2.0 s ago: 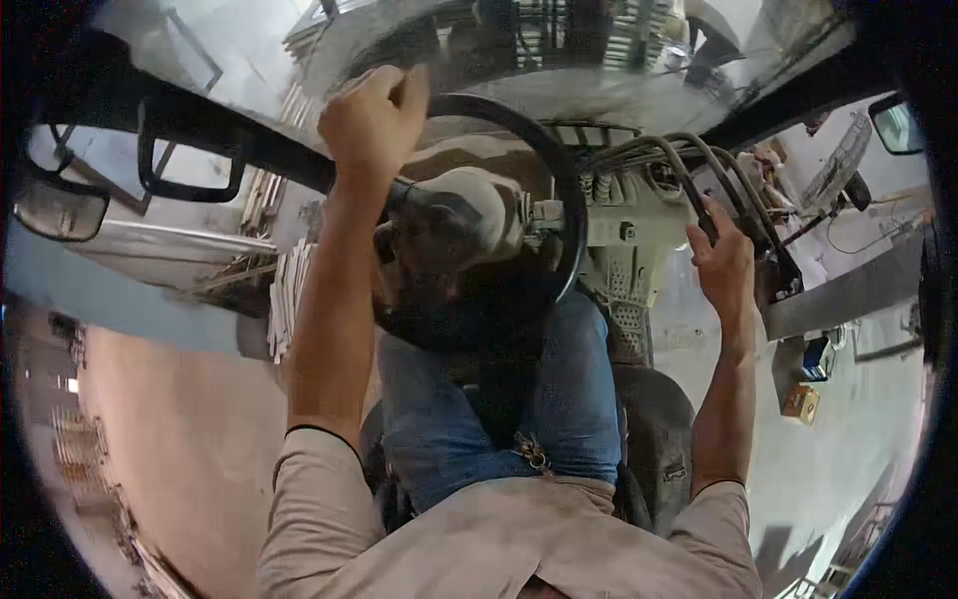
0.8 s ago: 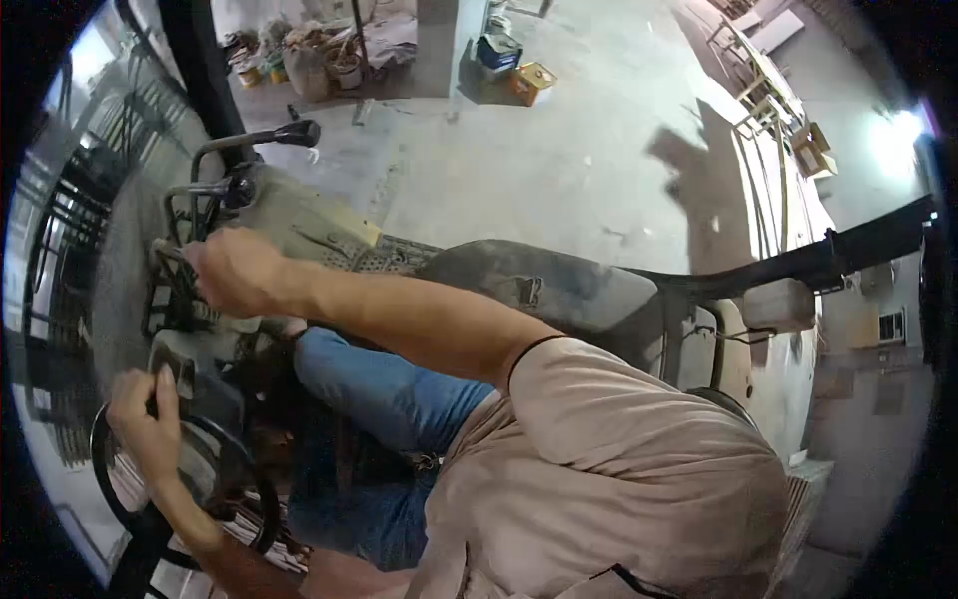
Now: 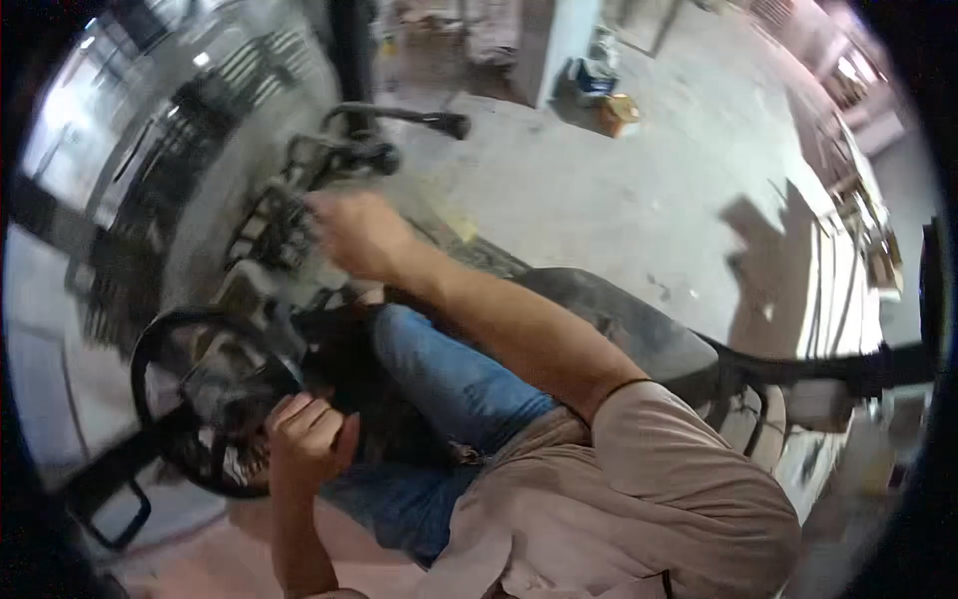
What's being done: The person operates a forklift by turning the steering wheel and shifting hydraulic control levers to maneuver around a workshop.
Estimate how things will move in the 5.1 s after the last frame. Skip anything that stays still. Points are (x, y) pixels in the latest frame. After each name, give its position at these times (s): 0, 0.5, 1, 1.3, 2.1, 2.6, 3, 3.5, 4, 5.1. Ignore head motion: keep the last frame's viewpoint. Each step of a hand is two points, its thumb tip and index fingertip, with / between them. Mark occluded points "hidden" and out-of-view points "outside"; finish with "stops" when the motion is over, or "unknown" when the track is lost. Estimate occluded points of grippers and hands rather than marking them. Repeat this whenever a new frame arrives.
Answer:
black steering wheel: (222, 401) (266, 393) (271, 390) (279, 392) (178, 383) (139, 377) (57, 396) (62, 464) (66, 446) hidden
black-knobbed hydraulic lever: (299, 199) (413, 155) (427, 153) (441, 170) (282, 186) (282, 186) (282, 186) (166, 259) (166, 261) hidden
left hand: (347, 410)/(325, 431) (389, 446)/(380, 470) (331, 456)/(331, 468) (260, 464)/(267, 477) unknown
right hand: (315, 236)/(312, 210) (409, 195)/(398, 163) (433, 195)/(420, 166) (449, 213)/(436, 184) unknown

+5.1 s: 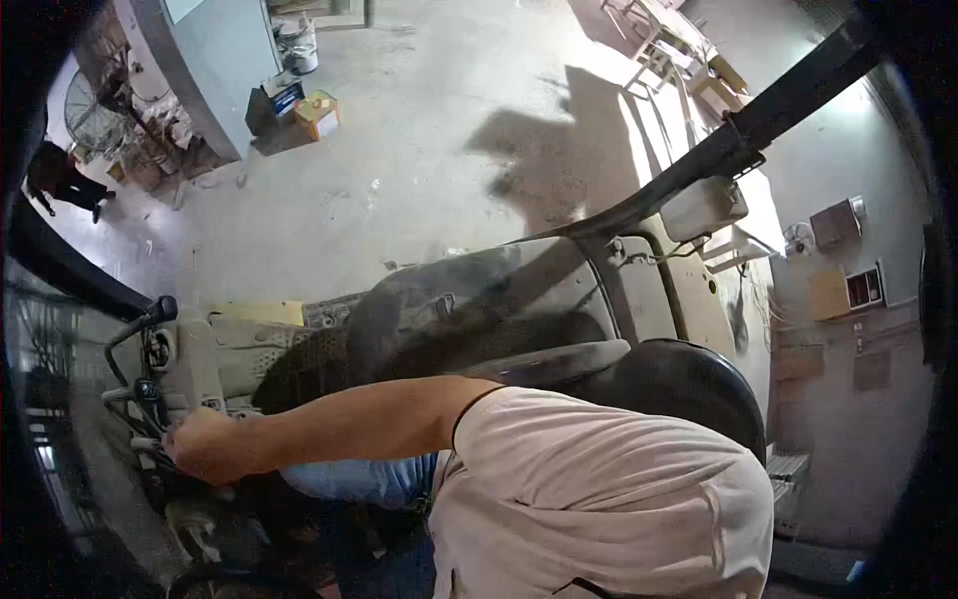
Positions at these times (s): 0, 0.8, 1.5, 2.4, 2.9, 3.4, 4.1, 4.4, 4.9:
black steering wheel: hidden hidden (480, 374) (501, 372) (489, 371) (496, 364) (505, 354) (522, 364) (526, 378)

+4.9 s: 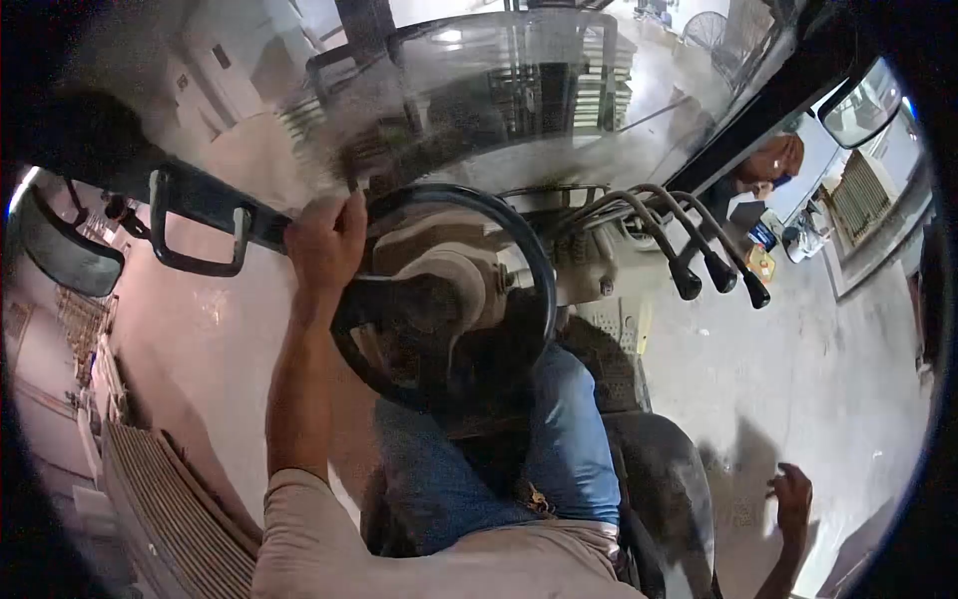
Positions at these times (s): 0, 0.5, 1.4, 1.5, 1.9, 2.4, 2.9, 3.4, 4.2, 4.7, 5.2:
black steering wheel: (442, 298) (455, 284) (499, 269) (491, 264) (487, 270) (487, 270) (493, 271) (497, 275) (499, 274) (455, 266) (438, 241)
left hand: (360, 192)/(351, 207) (501, 142)/(476, 167) (502, 138)/(454, 151) (493, 131)/(446, 146) (472, 137)/(428, 153) (470, 146)/(427, 162) (480, 146)/(434, 162) (487, 151)/(436, 166) (488, 149)/(442, 163) (453, 123)/(429, 125) (587, 223)/(563, 230)
right hand: (778, 481)/(777, 473) (685, 400)/(687, 380) (666, 395)/(668, 385) (655, 397)/(658, 389) (638, 413)/(641, 405) (615, 411)/(618, 404) (615, 409)/(617, 405) (614, 411)/(615, 406) (615, 407)/(613, 401) (605, 409)/(602, 403) (561, 417)/(558, 400)

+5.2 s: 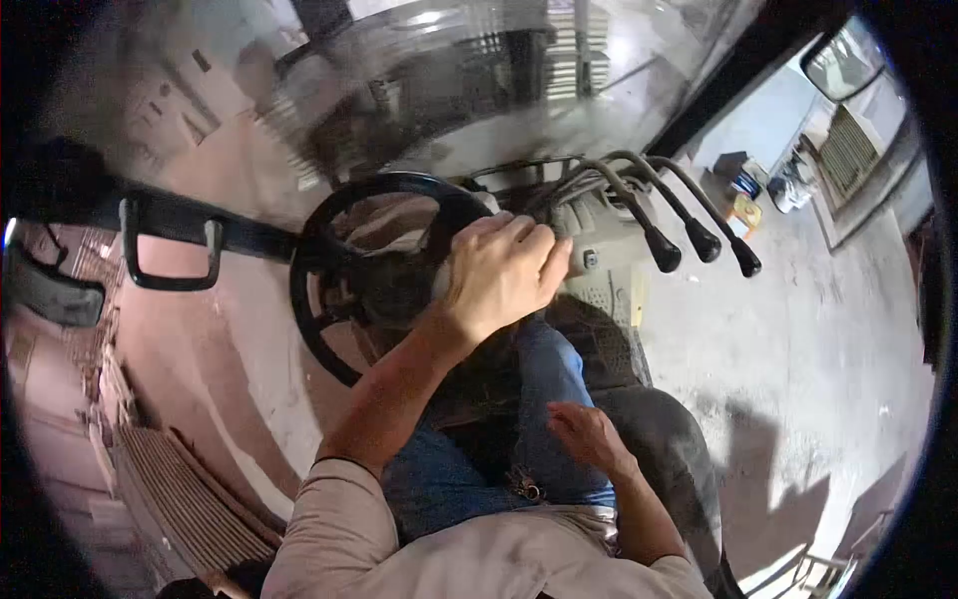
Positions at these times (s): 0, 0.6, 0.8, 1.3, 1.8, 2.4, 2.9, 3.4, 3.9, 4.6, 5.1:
black steering wheel: (401, 282) (385, 291) (380, 299) (371, 305) (357, 307) (366, 312) (369, 305) (363, 311) stops
left hand: (566, 244)/(539, 254) (310, 299)/(299, 322) (436, 167)/(412, 186) (305, 328)/(299, 343) (281, 221)/(283, 244) (283, 227)/(283, 254) (283, 242)/(281, 255) (276, 245)/(277, 264) (289, 207)/(287, 234) stops
right hand: (553, 425)/(549, 406) (556, 427)/(554, 415) (552, 425)/(551, 414) (566, 421)/(566, 410) (560, 429)/(565, 419) stops

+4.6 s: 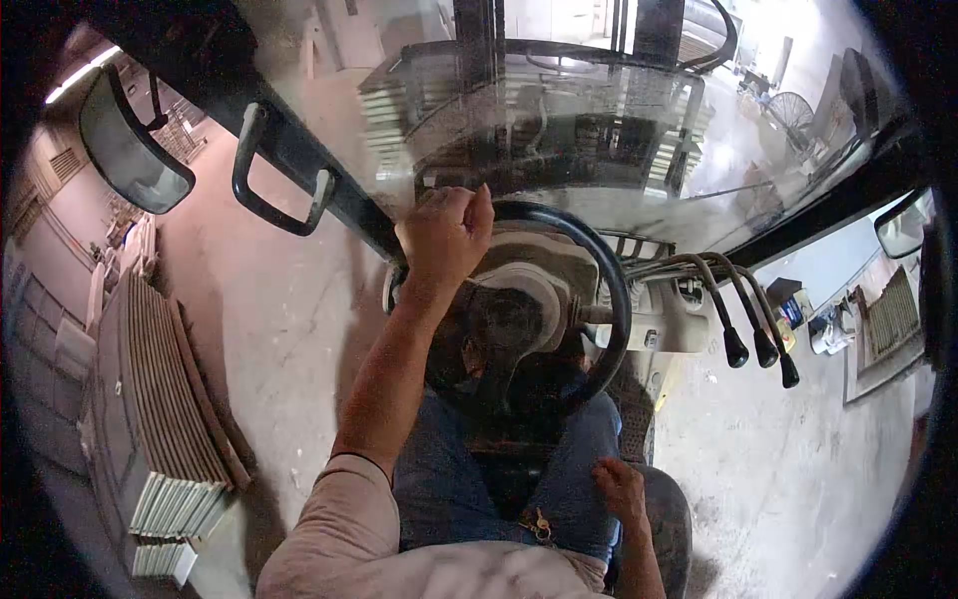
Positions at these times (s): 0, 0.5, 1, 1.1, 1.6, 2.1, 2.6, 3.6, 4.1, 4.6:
black steering wheel: (515, 310) (515, 312) (513, 310) (512, 311) (513, 311) (502, 350) (500, 371) (548, 300) (571, 325) (611, 383)
left hand: (483, 189)/(470, 209) (481, 191)/(467, 212) (478, 192)/(464, 218) (478, 192)/(463, 219) (475, 194)/(461, 221) (475, 216)/(460, 242) (477, 230)/(465, 252) (483, 203)/(472, 196) (524, 216)/(500, 205) (567, 293)/(531, 281)
right hand: (600, 471)/(601, 463) (600, 471)/(603, 462) (599, 471)/(602, 462) (598, 471)/(603, 462) (600, 469)/(601, 463) (609, 480)/(611, 474) (613, 474)/(612, 467) (647, 441)/(641, 439) (668, 456)/(662, 450) (683, 482)/(678, 476)

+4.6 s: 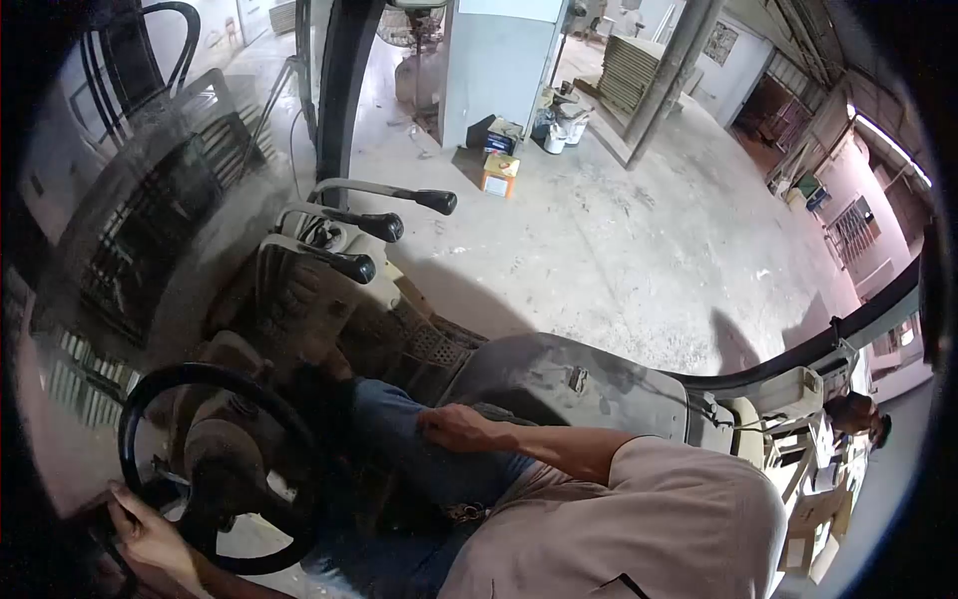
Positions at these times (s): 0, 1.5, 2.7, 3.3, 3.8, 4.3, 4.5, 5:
black steering wheel: (222, 469) (617, 427) outside outside outside (760, 595) (761, 591) (777, 564)
black-knobbed hydraulic lever: (314, 253) (314, 253) (398, 231) (427, 259) (453, 236) (440, 221) (458, 221) (465, 176)
left hand: (114, 483)/(111, 485) (682, 418)/(683, 435) unknown
right hand: (424, 429)/(419, 424) (627, 331)/(615, 330) (727, 439)/(707, 429) (686, 458)/(664, 448) (720, 416)/(704, 402) (723, 390)/(705, 379) (741, 394)/(724, 386) (700, 319)/(682, 301)

